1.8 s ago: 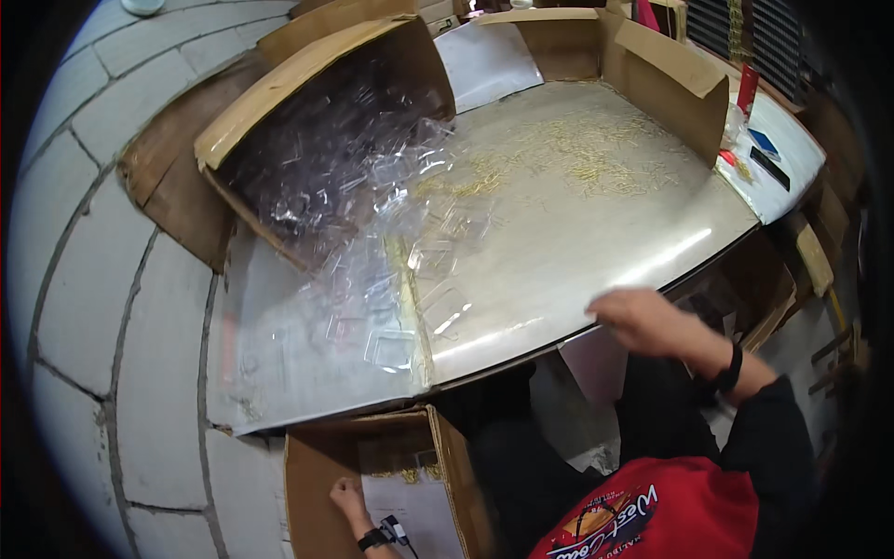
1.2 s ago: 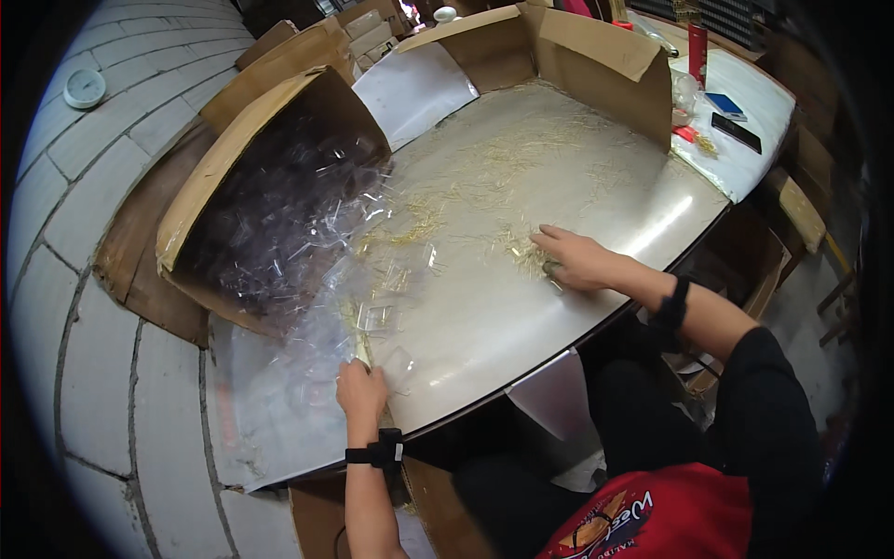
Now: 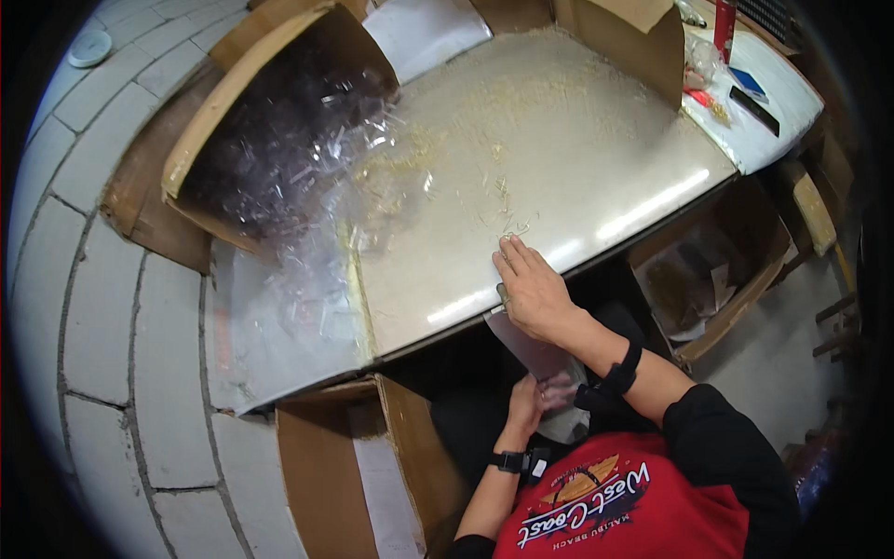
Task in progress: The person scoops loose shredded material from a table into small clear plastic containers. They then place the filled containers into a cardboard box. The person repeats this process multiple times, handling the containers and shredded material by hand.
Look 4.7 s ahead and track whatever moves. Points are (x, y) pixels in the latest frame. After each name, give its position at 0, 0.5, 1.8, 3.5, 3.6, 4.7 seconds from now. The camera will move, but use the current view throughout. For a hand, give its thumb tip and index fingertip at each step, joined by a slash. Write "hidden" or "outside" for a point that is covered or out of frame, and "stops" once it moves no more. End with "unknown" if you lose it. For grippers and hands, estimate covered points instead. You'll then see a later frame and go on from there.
clear plastic container: (559, 391) (561, 386) (549, 401) (507, 403) (506, 402) (562, 380)
bunch of gold shreds: (517, 252) (559, 384) (549, 401) (508, 405) (507, 404) (562, 379)
left hand: (534, 368)/(554, 367) (532, 366)/(549, 363) (527, 388)/(544, 378) (483, 399)/(500, 390) (483, 400)/(499, 388) (535, 363)/(551, 359)
right hand: (504, 287)/(500, 255) (572, 301)/(560, 280) (572, 378)/(551, 363) (487, 212)/(478, 193) (490, 223)/(480, 202) (523, 289)/(515, 258)

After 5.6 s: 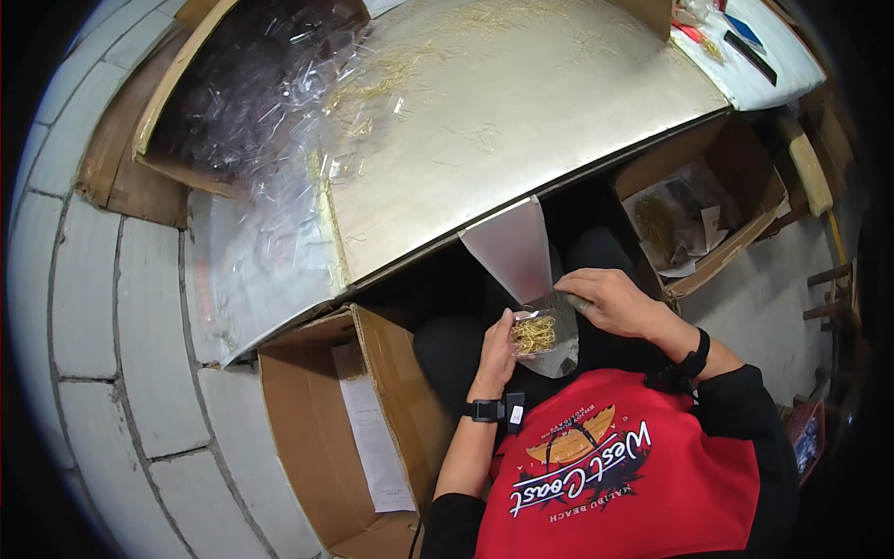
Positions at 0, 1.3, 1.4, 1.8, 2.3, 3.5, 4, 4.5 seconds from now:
clear plastic container: (535, 333) (551, 300) (553, 304) (533, 301) (509, 308) (495, 312) (263, 395) (361, 395)
bunch of gold shreds: (534, 334) (551, 300) (553, 304) (533, 306) (508, 310) (495, 313) (263, 396) (361, 395)
left hand: (507, 308)/(533, 312) (510, 290)/(534, 279) (514, 290)/(535, 280) (497, 295)/(520, 279) (504, 315)/(500, 283) (468, 307)/(478, 292) (253, 398)/(263, 381) (358, 406)/(360, 404)
right hand: (576, 304)/(561, 287) (587, 294)/(580, 247) (575, 303)/(563, 254) (558, 337)/(520, 305) (547, 329)/(520, 300) (559, 311)/(532, 276) (562, 279)/(525, 255) (542, 266)/(496, 255)

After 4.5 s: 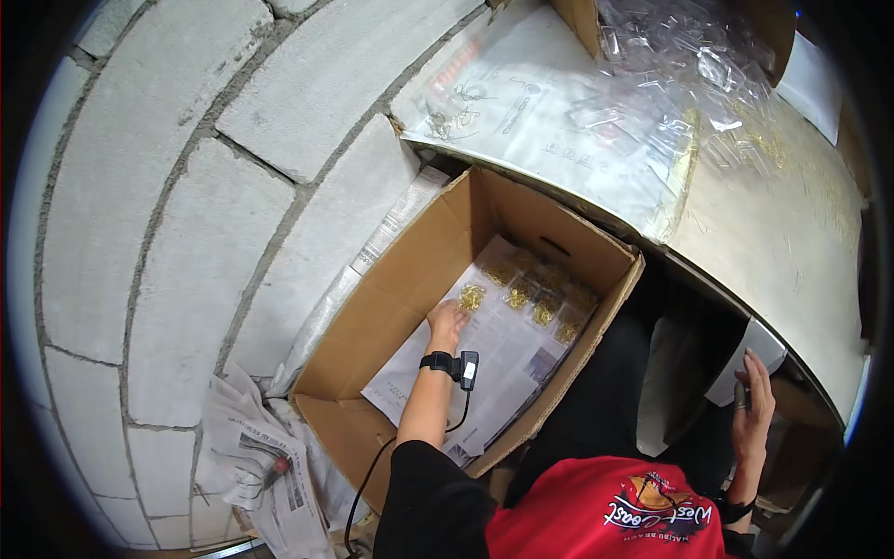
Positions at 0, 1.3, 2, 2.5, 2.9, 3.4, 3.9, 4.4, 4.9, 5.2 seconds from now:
clear plastic container: hidden hidden (719, 133) (715, 158) (737, 257) (715, 325) (734, 343) (716, 364) (649, 383) (676, 405)
bunch of gold shreds: hidden (770, 150) (797, 256) (797, 295) (791, 296) (783, 297) (783, 297) (783, 297) (783, 297) (761, 343)
left hand: (455, 300)/(456, 299) (731, 154)/(726, 144) (720, 146)/(717, 137) (721, 152)/(718, 149) (735, 258)/(738, 227) (704, 311)/(710, 301) (732, 341)/(733, 325) (712, 356)/(712, 348) (644, 358)/(648, 363) (687, 366)/(688, 373)
right hand: (746, 391)/(746, 356) (779, 162)/(779, 156) (797, 260)/(803, 237) (791, 294)/(797, 270) (762, 269)/(764, 241) (775, 366)/(773, 354) (723, 363)/(715, 364) (705, 391)/(712, 385) (798, 334)/(812, 321) (751, 284)/(761, 259)

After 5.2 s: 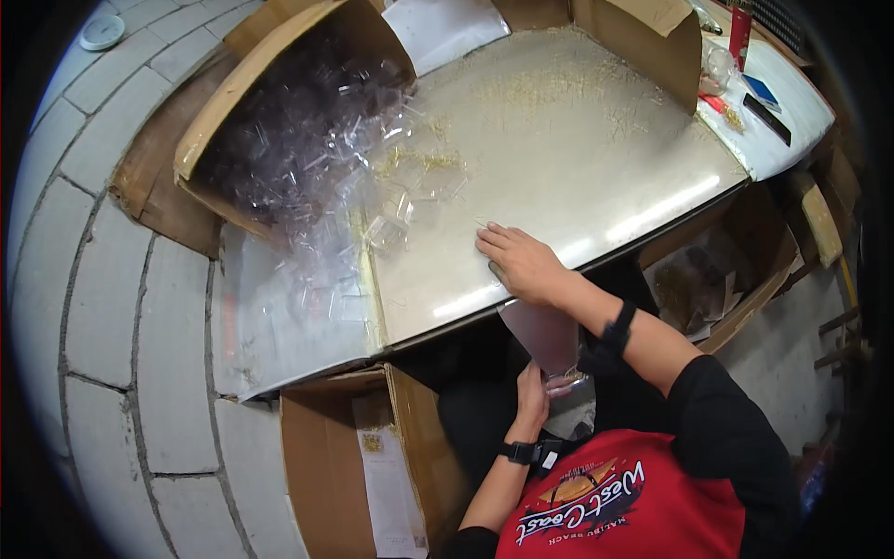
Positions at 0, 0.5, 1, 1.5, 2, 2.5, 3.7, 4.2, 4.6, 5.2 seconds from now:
clear plastic container: (562, 383) (568, 382) (546, 391) (545, 391) (534, 389) (542, 390) (552, 401) (542, 404) (553, 392) (567, 383)
bunch of gold shreds: (542, 298) (565, 383) (555, 388) (547, 382) (547, 385) (547, 385) (562, 416) (560, 427) (574, 414) (600, 393)
left hand: (533, 356)/(548, 353) (541, 362)/(557, 361) (528, 374)/(539, 373) (529, 370)/(536, 368) (520, 377)/(524, 373) (518, 370)/(534, 368) (532, 373)/(549, 372) (525, 379)/(533, 372) (524, 361)/(544, 358) (548, 357)/(565, 350)
right hand: (493, 270)/(483, 242) (593, 357)/(570, 344) (634, 155)/(628, 138) (553, 187)/(546, 163) (727, 154)/(737, 141) (551, 191)/(550, 160) (558, 401)/(545, 392) (563, 404)/(542, 393) (572, 402)/(557, 373) (577, 374)/(564, 351)

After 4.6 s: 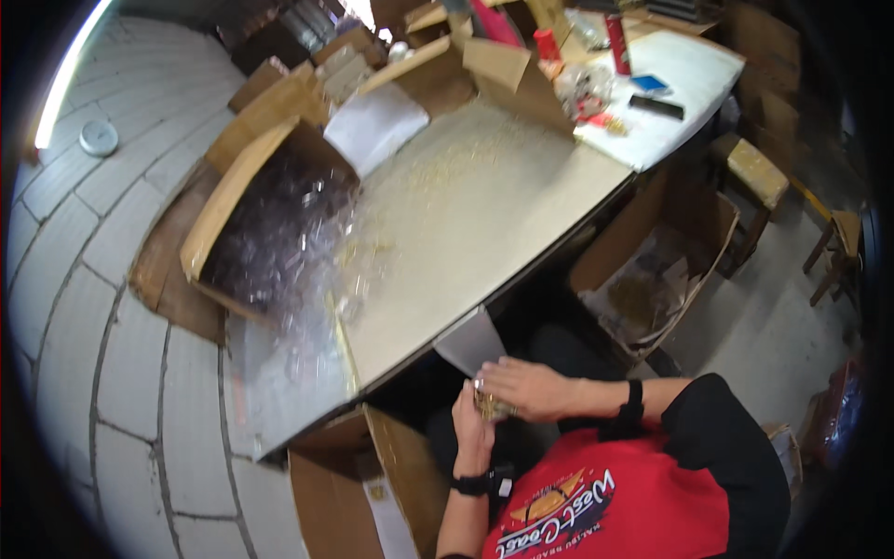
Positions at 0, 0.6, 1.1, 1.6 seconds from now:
clear plastic container: (492, 402) (502, 392) (513, 369) (519, 365)
bunch of gold shreds: (492, 405) (501, 393) (513, 369) (519, 366)
left hand: (465, 384)/(482, 379) (481, 375)/(495, 368) (503, 351)/(509, 342) (488, 360)/(506, 351)
right hand: (507, 405)/(484, 383) (505, 382)/(492, 367) (521, 367)/(514, 348) (551, 328)/(543, 316)

